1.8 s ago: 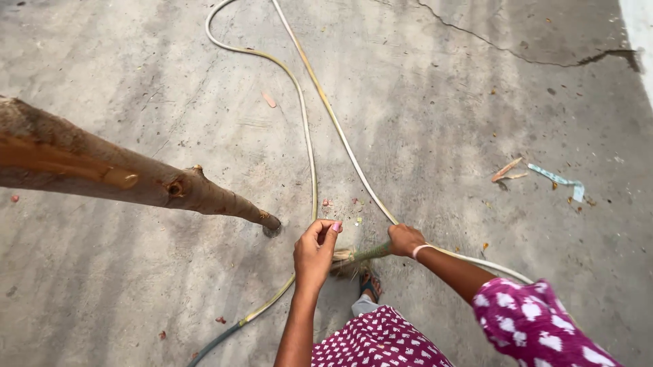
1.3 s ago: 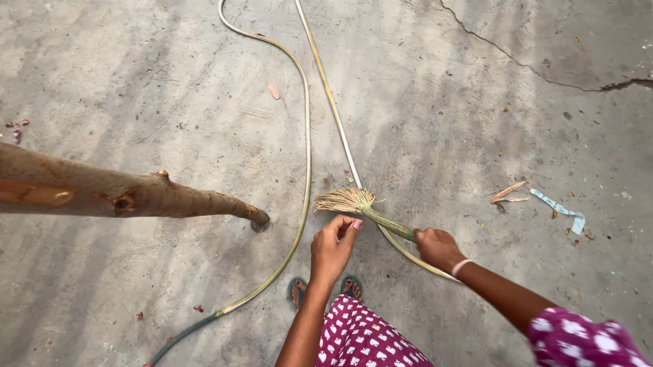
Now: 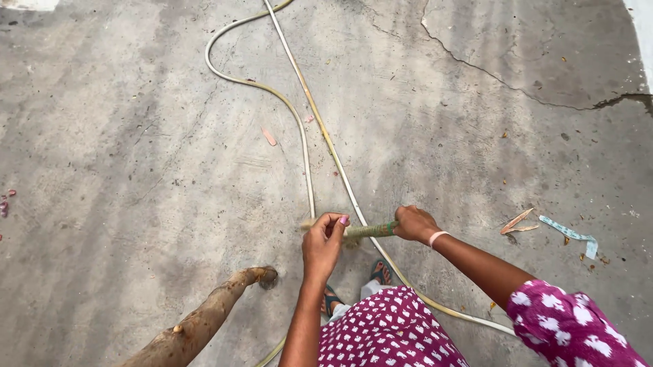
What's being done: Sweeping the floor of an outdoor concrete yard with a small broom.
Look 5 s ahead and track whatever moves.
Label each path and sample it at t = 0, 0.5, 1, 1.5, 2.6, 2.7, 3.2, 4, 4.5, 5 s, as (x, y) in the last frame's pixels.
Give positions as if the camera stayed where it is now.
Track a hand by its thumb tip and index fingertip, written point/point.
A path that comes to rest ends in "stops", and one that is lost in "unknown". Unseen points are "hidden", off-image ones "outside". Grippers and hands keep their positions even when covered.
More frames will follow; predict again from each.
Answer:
small straw broom with green handle: (355, 231) (379, 187) (475, 222) (513, 319) (473, 295) (455, 290) (448, 282) outside outside (417, 299)
left hand: (343, 218)/(345, 220) (363, 193)/(364, 196) (503, 198)/(495, 201) (517, 217)/(511, 218) (501, 212)/(494, 215) (497, 211)/(492, 216) (530, 281)/(524, 285) outside (498, 323)/(494, 322) (486, 305)/(484, 305)
right hand: (396, 229)/(401, 222) (417, 219)/(423, 216) (499, 284)/(495, 287) (481, 334)/(481, 335) (431, 301)/(432, 301) (419, 296)/(418, 298) (433, 317)/(431, 314) outside outside (389, 322)/(396, 321)

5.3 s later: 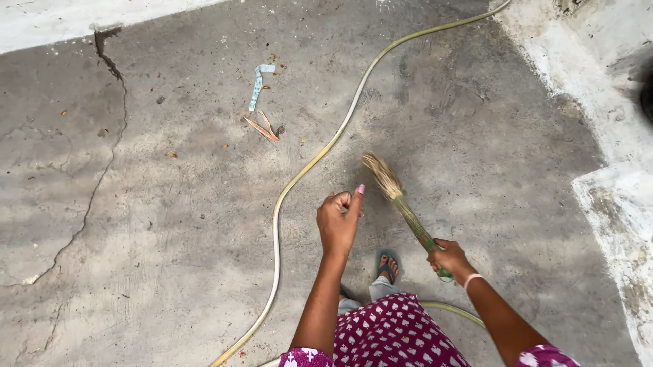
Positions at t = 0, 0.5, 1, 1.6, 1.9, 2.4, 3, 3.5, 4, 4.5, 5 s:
small straw broom with green handle: (402, 206) (335, 254) (378, 170) (331, 210) (337, 144) (340, 118) (330, 102) (288, 102) (284, 46) (269, 35) outside
left hand: (365, 194)/(355, 214) (265, 191)/(263, 189) (254, 176)/(258, 180) (268, 143)/(263, 162) (276, 128)/(273, 145) (273, 129)/(274, 144) (254, 83)/(251, 86) (225, 52)/(202, 54) (208, 18)/(198, 16) outside (211, 14)/outside
right hand: (429, 257)/(426, 244) (373, 279)/(370, 277) (411, 208)/(407, 205) (376, 219)/(371, 219) (406, 147)/(396, 141) (363, 141)/(359, 137) (385, 111)/(377, 108) (305, 125)/(305, 123) (338, 50)/(336, 48) (288, 57)/(293, 56) outside

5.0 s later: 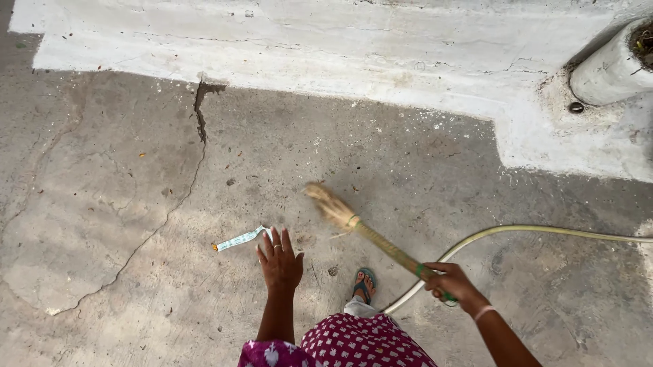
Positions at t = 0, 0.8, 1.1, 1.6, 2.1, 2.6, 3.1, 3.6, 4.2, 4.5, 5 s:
small straw broom with green handle: (367, 232) (331, 218) (367, 168) (353, 145) (363, 113) (389, 97) (409, 57) (455, 46) (330, 43) (349, 46) (270, 85)
left hand: (303, 253)/(282, 228) (300, 229)/(289, 212) (308, 207)/(300, 195) (316, 159)/(308, 146) (304, 124)/(294, 98) (308, 99)/(298, 74) (318, 76)/(314, 58) (329, 63)/(332, 47) (299, 56)/(295, 38) (265, 77)/(258, 59) (193, 110)/(174, 94)
right hand: (426, 285)/(422, 267) (370, 246)/(365, 239) (405, 226)/(408, 212) (356, 180)/(359, 177) (402, 157)/(407, 150) (391, 126)/(394, 127) (459, 67)/(457, 76) (459, 63)/(463, 67) (380, 62)/(379, 56) (364, 64)/(367, 68) (299, 85)/(300, 86)

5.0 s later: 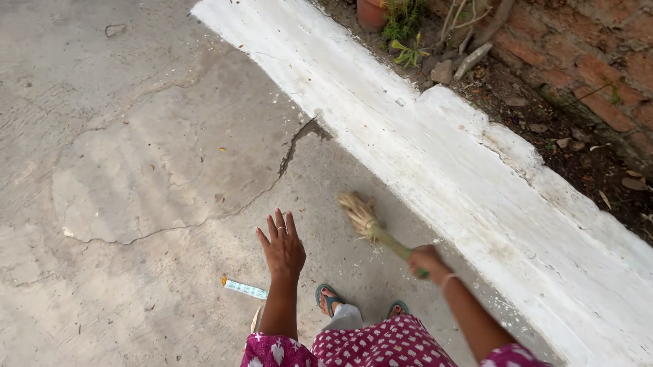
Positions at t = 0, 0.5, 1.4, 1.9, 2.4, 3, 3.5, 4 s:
small straw broom with green handle: (380, 234) (419, 194) (394, 127) (336, 157) (354, 93) (285, 93) (298, 59) (259, 62)
left hand: (293, 239)/(287, 212) (281, 247)/(266, 221) (291, 203)/(273, 183) (285, 179)/(268, 161) (268, 139)/(253, 122) (234, 102)/(218, 87) (221, 105)/(204, 92) (217, 81)/(198, 71)
right hand: (408, 260)/(408, 262) (426, 222)/(429, 223) (425, 154)/(424, 155) (384, 164)/(377, 163) (375, 116)/(373, 114) (337, 82)/(330, 84) (318, 67)/(318, 67) (301, 34)/(295, 41)

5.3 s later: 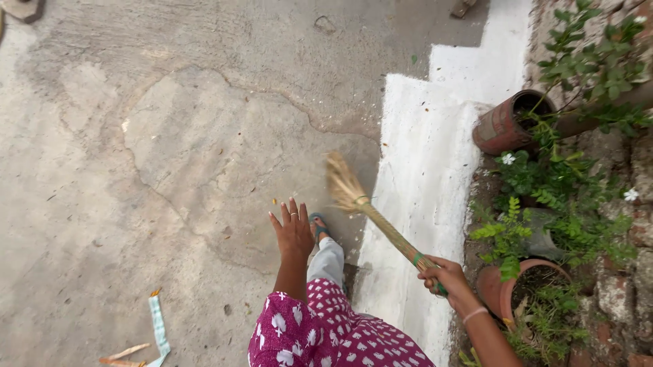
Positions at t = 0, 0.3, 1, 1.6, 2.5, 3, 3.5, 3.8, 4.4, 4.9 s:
small straw broom with green handle: (373, 214) (412, 193) (384, 141) (374, 145) (422, 116) (368, 116) (354, 132) (296, 148) (325, 95) (259, 168)
left hand: (306, 227)/(300, 203) (312, 184)/(308, 160) (300, 149)/(296, 127) (298, 151)/(287, 130) (327, 137)/(311, 117) (312, 149)/(291, 133) (288, 177)/(262, 167) (273, 203)/(245, 197) (255, 202)/(228, 198) (246, 223)/(220, 220)
right hand: (423, 274)/(419, 258) (418, 220)/(419, 219) (436, 172)/(431, 168) (392, 166)/(392, 166) (429, 132)/(431, 131) (419, 112)/(422, 114) (363, 145)/(366, 140) (323, 146)/(325, 144) (350, 102)/(354, 98) (298, 153)/(302, 151)

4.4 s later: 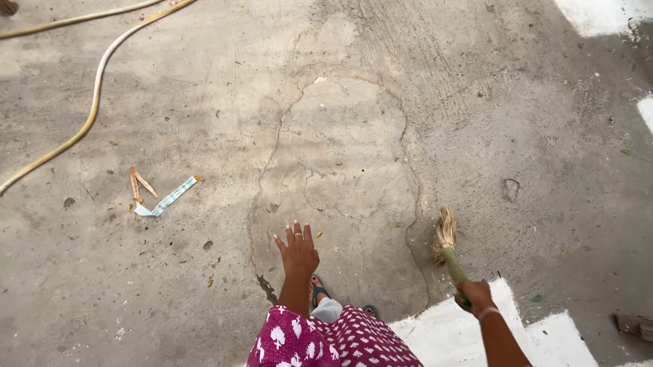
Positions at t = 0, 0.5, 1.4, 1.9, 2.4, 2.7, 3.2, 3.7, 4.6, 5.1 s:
small straw broom with green handle: (449, 254) (345, 232) (289, 230) (293, 241) (351, 310) (322, 273) (320, 292) (316, 305) (309, 244) (271, 242)
left hand: (313, 251)/(305, 225) (290, 254)/(282, 229) (250, 291)/(229, 273) (281, 281)/(254, 278) (326, 325)/(299, 340) (334, 329)/(309, 349) (336, 333)/(311, 351) (366, 365)/outside (318, 307)/(292, 324) (298, 302)/(272, 314)
right hand: (457, 283)/(463, 287) (378, 261)/(381, 265) (319, 239)/(322, 241) (360, 231)/(364, 233) (374, 274)/(376, 274) (347, 243)/(349, 241) (362, 271)/(358, 270) (334, 276)/(335, 274) (331, 212)/(334, 211) (307, 235)/(309, 235)

